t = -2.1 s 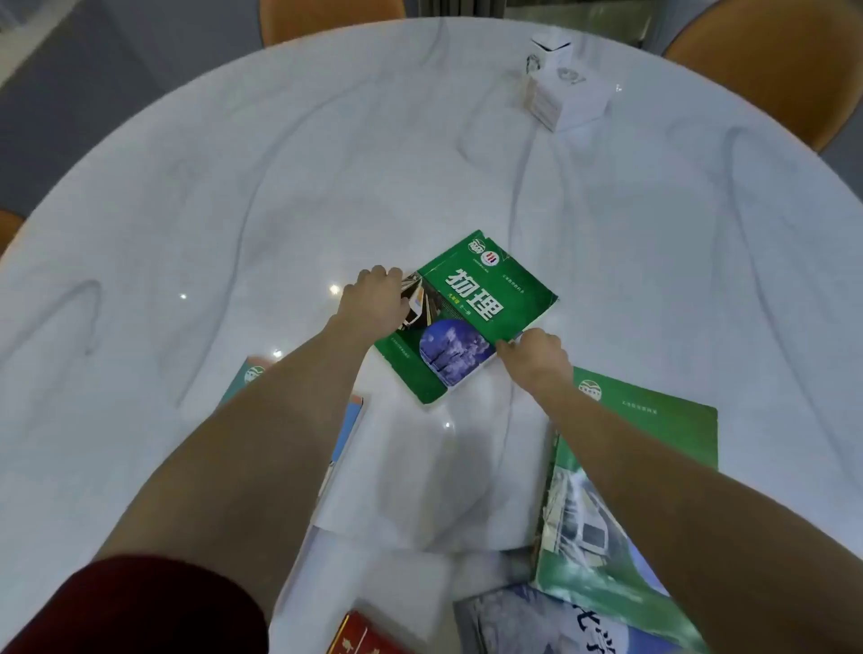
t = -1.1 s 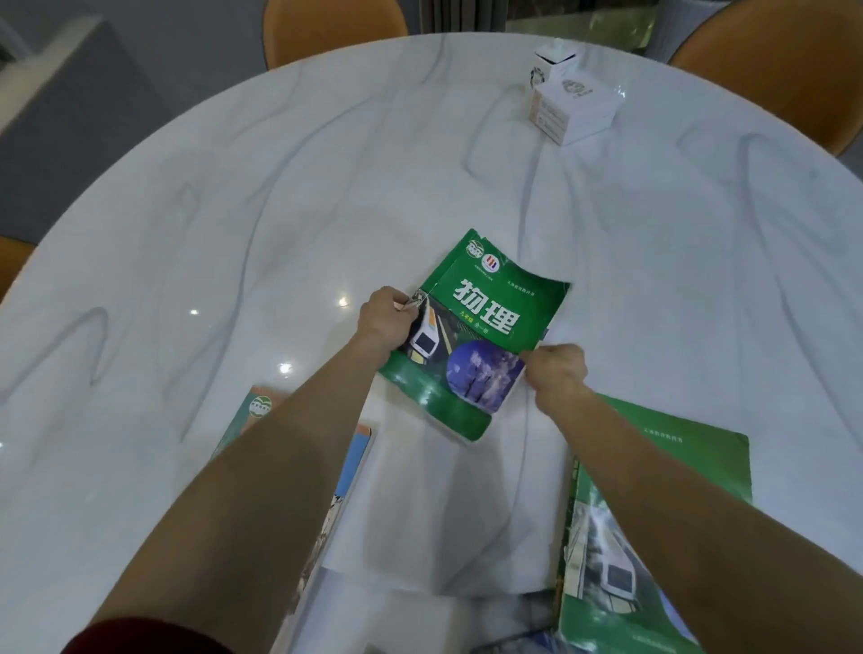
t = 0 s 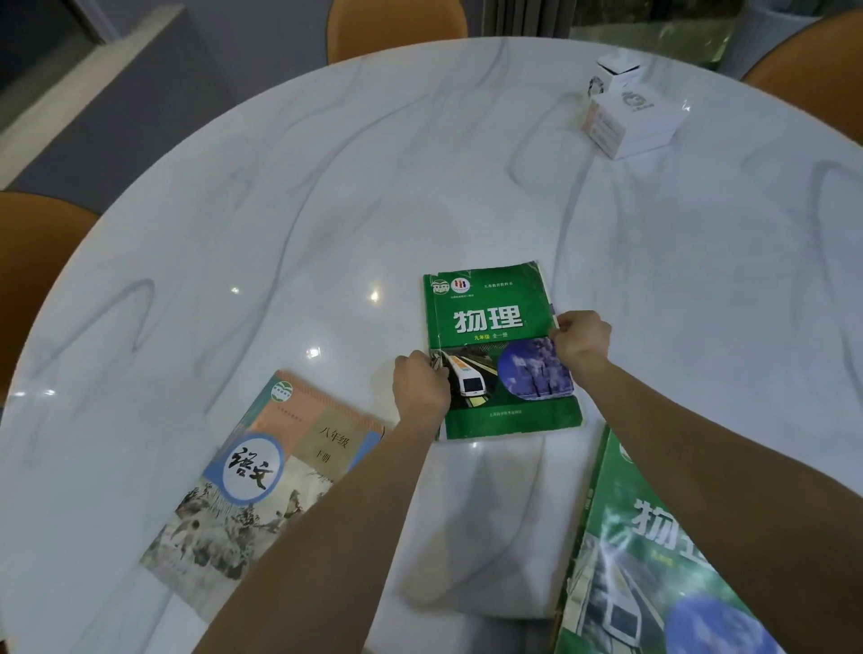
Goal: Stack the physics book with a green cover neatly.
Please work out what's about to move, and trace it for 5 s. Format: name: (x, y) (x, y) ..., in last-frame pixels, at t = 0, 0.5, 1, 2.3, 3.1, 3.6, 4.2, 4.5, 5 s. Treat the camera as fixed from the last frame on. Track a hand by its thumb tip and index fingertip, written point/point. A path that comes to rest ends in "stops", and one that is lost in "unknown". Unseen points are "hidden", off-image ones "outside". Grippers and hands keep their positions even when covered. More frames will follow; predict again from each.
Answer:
dark green physics book: (498, 349) (500, 352) (506, 366) (506, 366) hidden hidden hidden hidden hidden
lighter green physics book: (667, 573) (667, 573) (667, 573) (631, 461) (503, 345) stops
left hand: (439, 366)/(430, 371) (445, 368)/(444, 371) (557, 463)/(546, 443) (543, 435)/(531, 419) (436, 334)/(427, 332) (433, 343)/(435, 358) (434, 342)/(432, 352) (434, 347)/(429, 350) (471, 404)/(467, 402)
right hand: (566, 333)/(558, 340) (575, 364)/(575, 360) (703, 495)/(695, 473) (745, 463)/(728, 429) (569, 323)/(557, 313) (568, 336)/(559, 335) (567, 334)/(560, 332) (572, 341)/(566, 339) (609, 409)/(602, 405)

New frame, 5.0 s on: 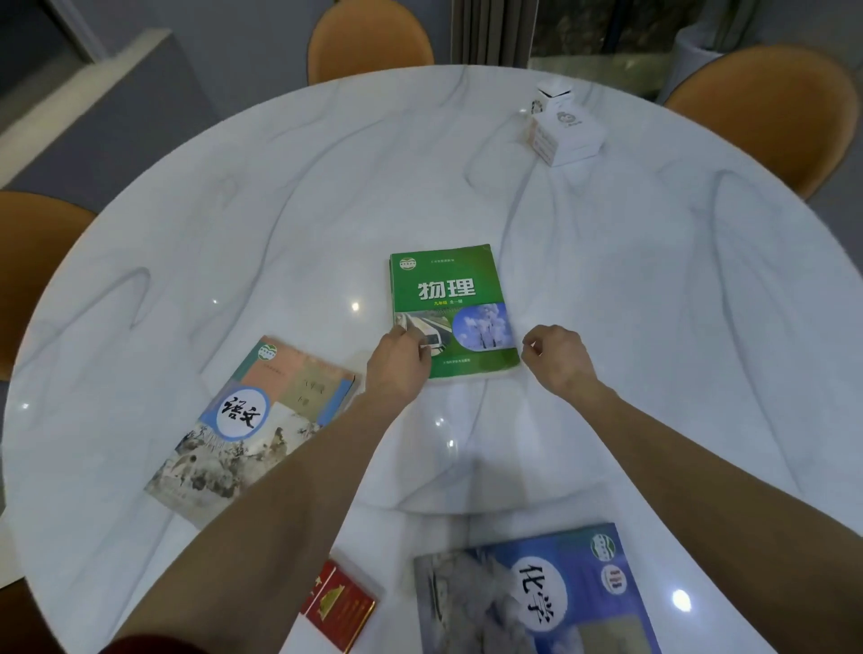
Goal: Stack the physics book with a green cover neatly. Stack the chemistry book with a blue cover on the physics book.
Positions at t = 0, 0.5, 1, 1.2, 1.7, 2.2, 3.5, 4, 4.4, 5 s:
blue chemistry book: (535, 614) (535, 614) (535, 614) (535, 614) (523, 619) (549, 568) (469, 304) (457, 306) stops
left hand: (423, 348)/(421, 349) (463, 455)/(461, 441) (502, 589)/(484, 551) (503, 599)/(484, 547) (509, 598)/(503, 577) (493, 573)/(499, 564) (394, 313)/(399, 311) (397, 310)/(398, 309) (392, 322)/(401, 330) (388, 318)/(392, 320)
right hand: (532, 349)/(529, 349) (580, 458)/(575, 456) (611, 621)/(610, 619) outside/(621, 645) outside/(670, 649) (627, 639)/(620, 650) (528, 289)/(523, 282) (507, 290)/(505, 287) (507, 298)/(506, 306) (505, 300)/(507, 309)

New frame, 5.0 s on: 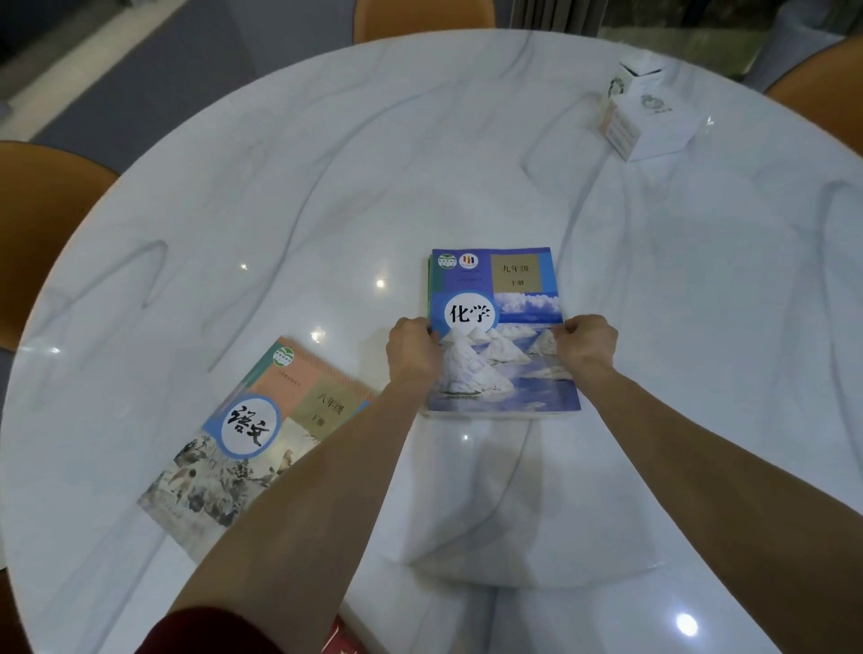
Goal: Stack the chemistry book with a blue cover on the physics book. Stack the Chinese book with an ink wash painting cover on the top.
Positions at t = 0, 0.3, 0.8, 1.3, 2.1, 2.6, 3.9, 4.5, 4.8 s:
Chinese book with ink wash painting cover: (259, 446) (259, 446) (259, 446) (259, 446) (266, 465) (275, 452) (510, 330) (501, 326) (501, 327)
left hand: (423, 332)/(426, 333) (397, 326)/(398, 336) (277, 365)/(284, 359) (230, 433)/(221, 412) (198, 438)/(200, 432) (203, 434)/(205, 431) (444, 317)/(439, 324) (437, 321)/(433, 325) (430, 332)/(426, 339)
right hand: (563, 325)/(563, 334) (526, 318)/(524, 333) (387, 395)/(400, 377) (325, 477)/(348, 456) (320, 483)/(348, 467) (356, 447)/(372, 419) (576, 323)/(568, 325) (569, 321)/(564, 326) (568, 333)/(569, 330)

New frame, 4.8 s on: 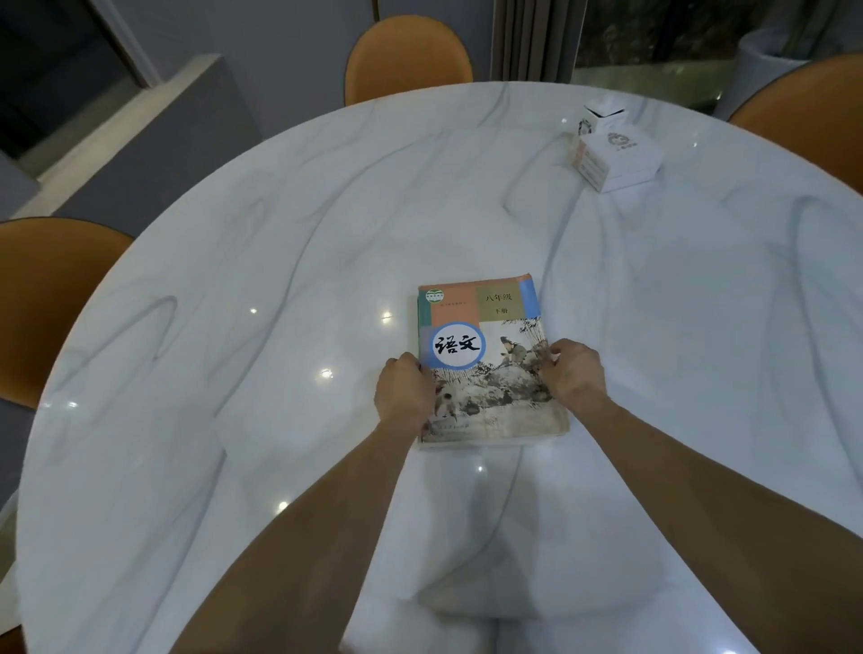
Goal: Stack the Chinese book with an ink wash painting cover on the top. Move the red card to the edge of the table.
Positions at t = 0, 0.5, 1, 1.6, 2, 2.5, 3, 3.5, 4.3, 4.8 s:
small red card pack: outside outside outside outside outside outside (561, 613) (813, 594) outside outside
left hand: (419, 367)/(417, 374) (421, 428)/(415, 408) (375, 579)/(362, 547) outside outside outside/(361, 623) outside/(549, 563) outside/(788, 534) outside outside
right hand: (550, 359)/(553, 356) (531, 416)/(536, 401) (446, 580)/(451, 547) outside outside outside/(391, 642) (594, 622)/(586, 596) (851, 603)/(829, 583) outside outside

